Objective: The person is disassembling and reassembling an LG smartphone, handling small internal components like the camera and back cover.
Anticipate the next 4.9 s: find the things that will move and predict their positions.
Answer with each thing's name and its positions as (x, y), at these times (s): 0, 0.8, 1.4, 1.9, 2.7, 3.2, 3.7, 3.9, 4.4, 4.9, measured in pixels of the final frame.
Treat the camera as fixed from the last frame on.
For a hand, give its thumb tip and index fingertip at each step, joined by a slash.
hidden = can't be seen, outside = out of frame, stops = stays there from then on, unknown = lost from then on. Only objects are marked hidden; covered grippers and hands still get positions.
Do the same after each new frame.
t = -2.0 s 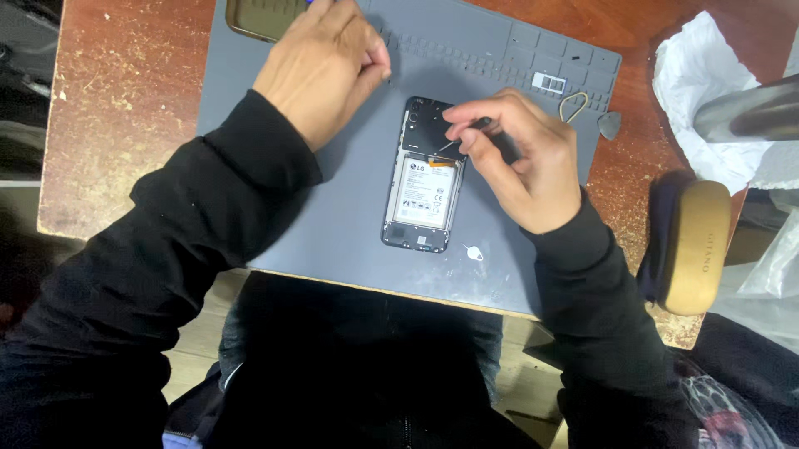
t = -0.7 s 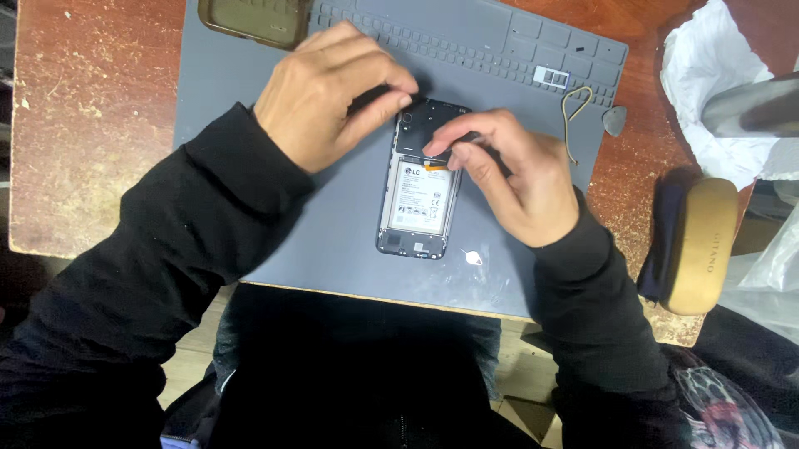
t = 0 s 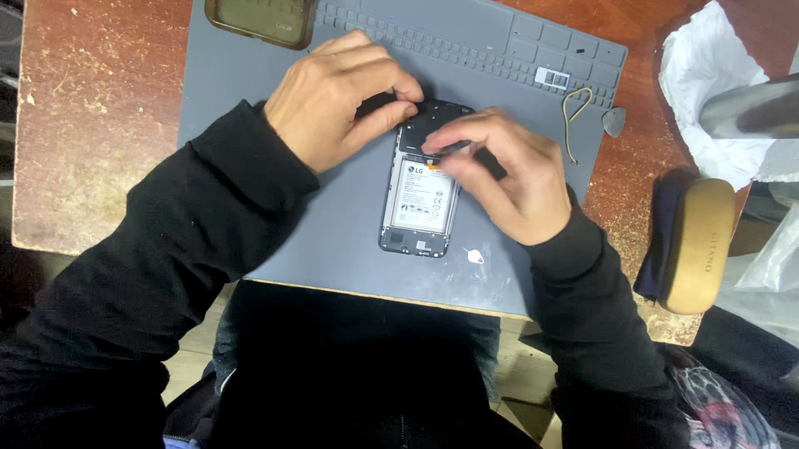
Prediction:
small black precision screwdriver: (454, 148) (456, 148) (457, 141) (460, 140) (455, 149) (458, 145) (463, 147) (469, 148) (484, 141) (502, 129)
left hand: (416, 105)/(411, 101) (413, 95)/(408, 97) (413, 97)/(403, 100) (413, 98)/(405, 102) (413, 97)/(404, 101) (426, 134)/(421, 115) (427, 163)/(429, 142) (434, 154)/(428, 140) (433, 145)/(416, 128) (427, 141)/(423, 117)
right hand: (438, 158)/(435, 142) (449, 150)/(436, 139) (452, 141)/(434, 115) (463, 140)/(438, 108) (451, 150)/(430, 138) (455, 149)/(430, 129) (460, 149)/(442, 118) (474, 146)/(446, 126) (492, 137)/(466, 125) (511, 122)/(488, 106)

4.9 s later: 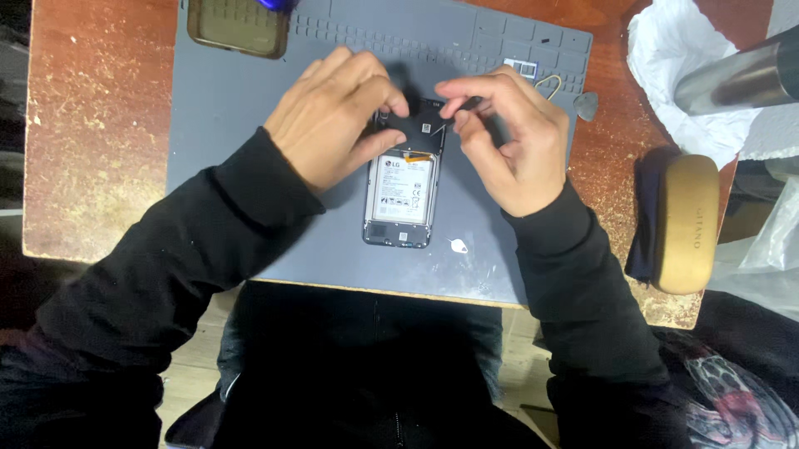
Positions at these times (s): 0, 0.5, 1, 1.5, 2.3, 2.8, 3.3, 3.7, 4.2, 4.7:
small black precision screwdriver: (459, 112) (469, 99) (472, 93) (482, 89) (477, 89) (481, 73) (475, 74) (472, 78) (475, 84) (477, 86)
left hand: (400, 135)/(393, 111) (397, 149)/(393, 90) (400, 148)/(399, 83) (396, 147)/(389, 91) (394, 139)/(388, 93) (402, 150)/(402, 94) (407, 152)/(404, 95) (407, 155)/(410, 93) stops
right hand: (467, 105)/(443, 91) (468, 88)/(462, 76) (472, 81)/(468, 71) (481, 74)/(479, 64) (478, 76)/(475, 63) (487, 56)/(486, 63) (479, 57)/(482, 62) (477, 59)/(480, 67) (478, 61)/(484, 71) (480, 66)/(485, 77)

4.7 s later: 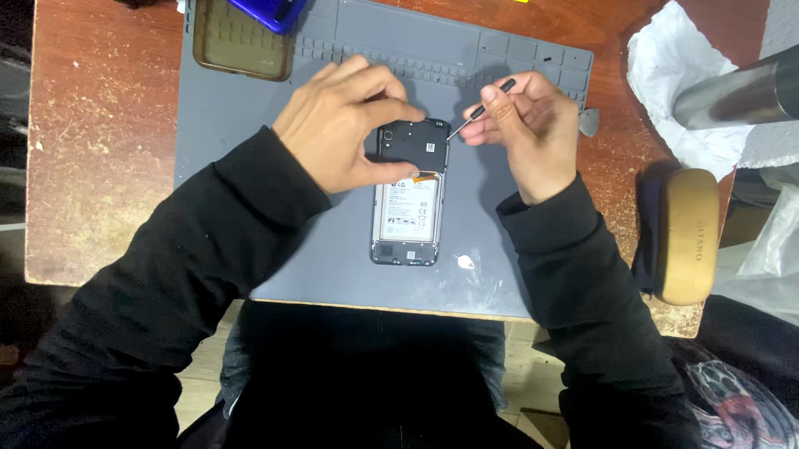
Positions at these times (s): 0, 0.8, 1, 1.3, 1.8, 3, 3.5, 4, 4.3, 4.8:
small black precision screwdriver: (482, 109) (482, 111) (481, 110) (481, 112) (482, 114) (478, 138) (474, 149) stops
left hand: (414, 170)/(419, 118) (414, 170)/(411, 115) (412, 168)/(411, 117) (415, 166)/(416, 112) (409, 175)/(407, 116) (414, 167)/(417, 117) (414, 171)/(415, 115) (392, 172)/(396, 116) (392, 171)/(389, 117) (389, 170)/(390, 117)
right hand: (485, 89)/(489, 99) (485, 90)/(490, 99) (484, 91)/(490, 99) (482, 94)/(487, 100) (479, 104)/(481, 107) (454, 139)/(455, 138) (448, 140)/(457, 143) (447, 138)/(456, 143) (450, 139)/(458, 144) (458, 148)/(455, 141)

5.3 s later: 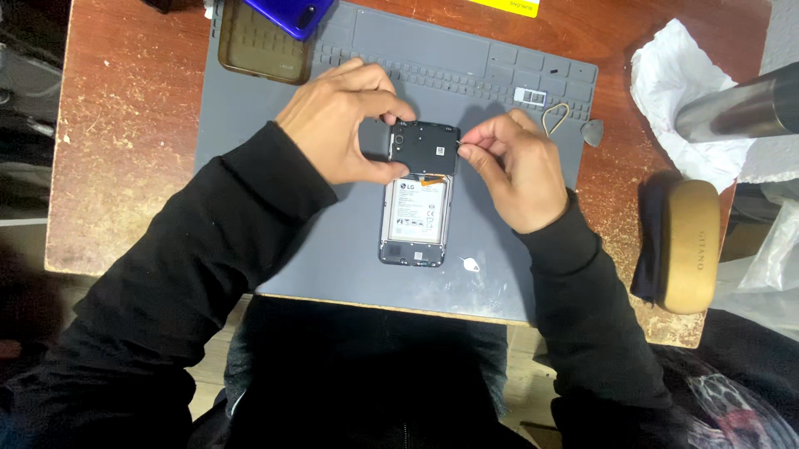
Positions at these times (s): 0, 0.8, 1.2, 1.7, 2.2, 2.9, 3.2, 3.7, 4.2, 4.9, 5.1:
small black precision screwdriver: (487, 152) (485, 142) (488, 139) (491, 117) (452, 107) (443, 112) (443, 111) (444, 112) (442, 112) stops
right hand: (466, 147)/(467, 147) (465, 140)/(466, 139) (470, 138)/(472, 137) (466, 114)/(477, 112) (441, 104)/(443, 108) (435, 111)/(435, 112) (433, 110)/(436, 113) (433, 109)/(437, 113) (432, 110)/(436, 112) (428, 110)/(427, 112) (426, 112)/(430, 96)

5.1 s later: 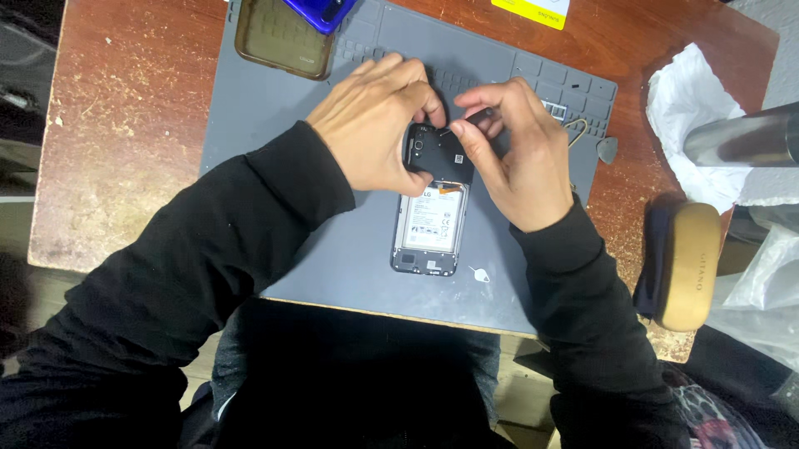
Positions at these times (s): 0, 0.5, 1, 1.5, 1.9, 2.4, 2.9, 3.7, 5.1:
small black precision screwdriver: (469, 121) (464, 113) (465, 120) (464, 118) (466, 116) (466, 119) (467, 118) (488, 130) (528, 109)
right hand: (459, 120)/(463, 105) (456, 119)/(467, 102) (463, 116)/(445, 116) (455, 122)/(454, 109) (480, 113)/(459, 87) (466, 117)/(450, 92) (468, 115)/(453, 89) (471, 140)/(467, 120) (519, 107)/(500, 86)

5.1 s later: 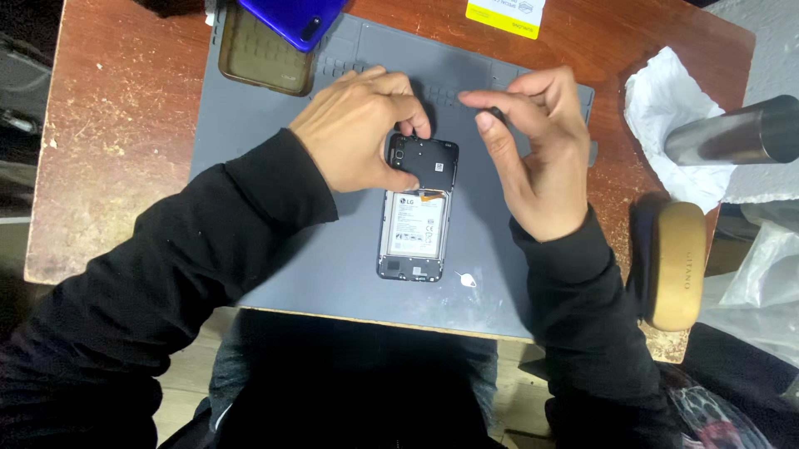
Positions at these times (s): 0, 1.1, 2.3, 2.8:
small black precision screwdriver: (494, 116) (517, 105) (429, 123) (432, 124)
black plastic motherboard cover: (423, 162) (424, 153) (385, 94) (388, 96)
left hand: (410, 183)/(419, 139) (420, 127)/(417, 129) (372, 120)/(371, 86) (378, 126)/(374, 54)
right hand: (485, 115)/(468, 96) (520, 88)/(493, 107) (436, 99)/(412, 102) (430, 95)/(425, 113)

